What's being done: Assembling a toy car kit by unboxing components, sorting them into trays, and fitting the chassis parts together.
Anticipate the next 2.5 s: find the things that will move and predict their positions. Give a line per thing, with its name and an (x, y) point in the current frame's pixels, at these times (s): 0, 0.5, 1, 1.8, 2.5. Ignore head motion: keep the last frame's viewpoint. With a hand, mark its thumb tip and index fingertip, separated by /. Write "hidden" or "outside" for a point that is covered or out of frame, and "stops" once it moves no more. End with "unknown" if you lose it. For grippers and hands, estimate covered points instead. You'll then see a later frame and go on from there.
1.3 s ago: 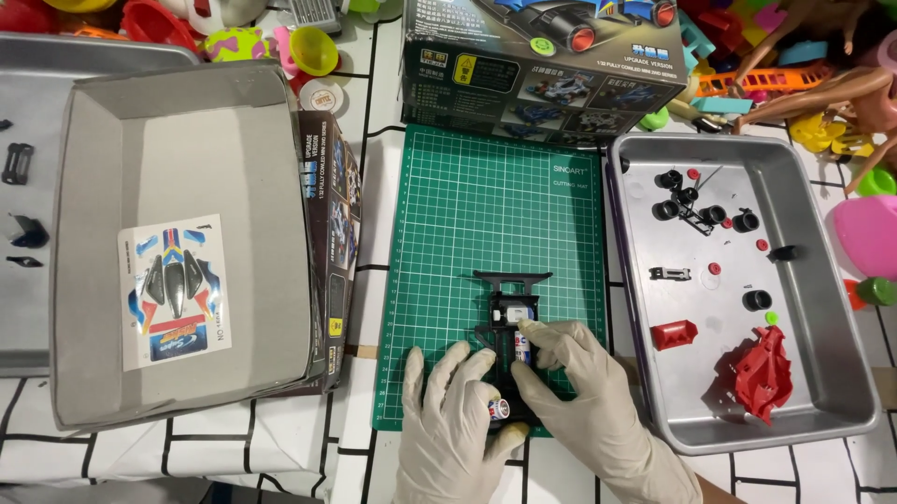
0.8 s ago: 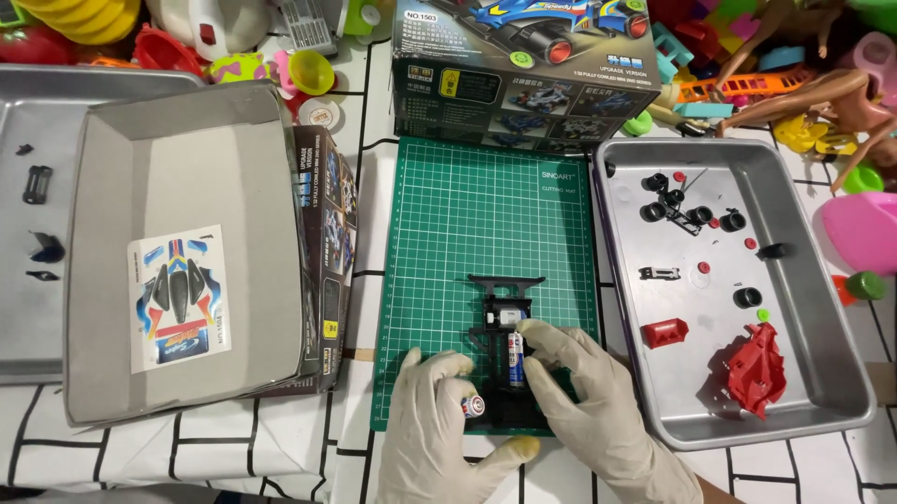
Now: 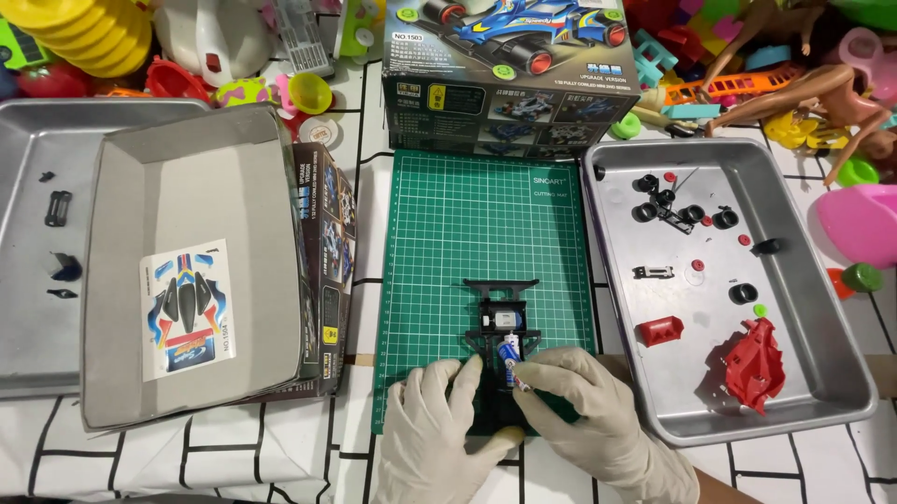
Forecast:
blue and white AA battery: (510, 365) (495, 355) (494, 362) (499, 373) (516, 348)
left hand: (517, 426)/(473, 355) (515, 424)/(479, 351) (536, 445)/(479, 361) (480, 386)/(451, 327) (502, 383)/(483, 343)
right hand: (516, 384)/(516, 370) (501, 375)/(495, 362) (501, 383)/(494, 361) (523, 381)/(502, 356) (537, 372)/(535, 319)

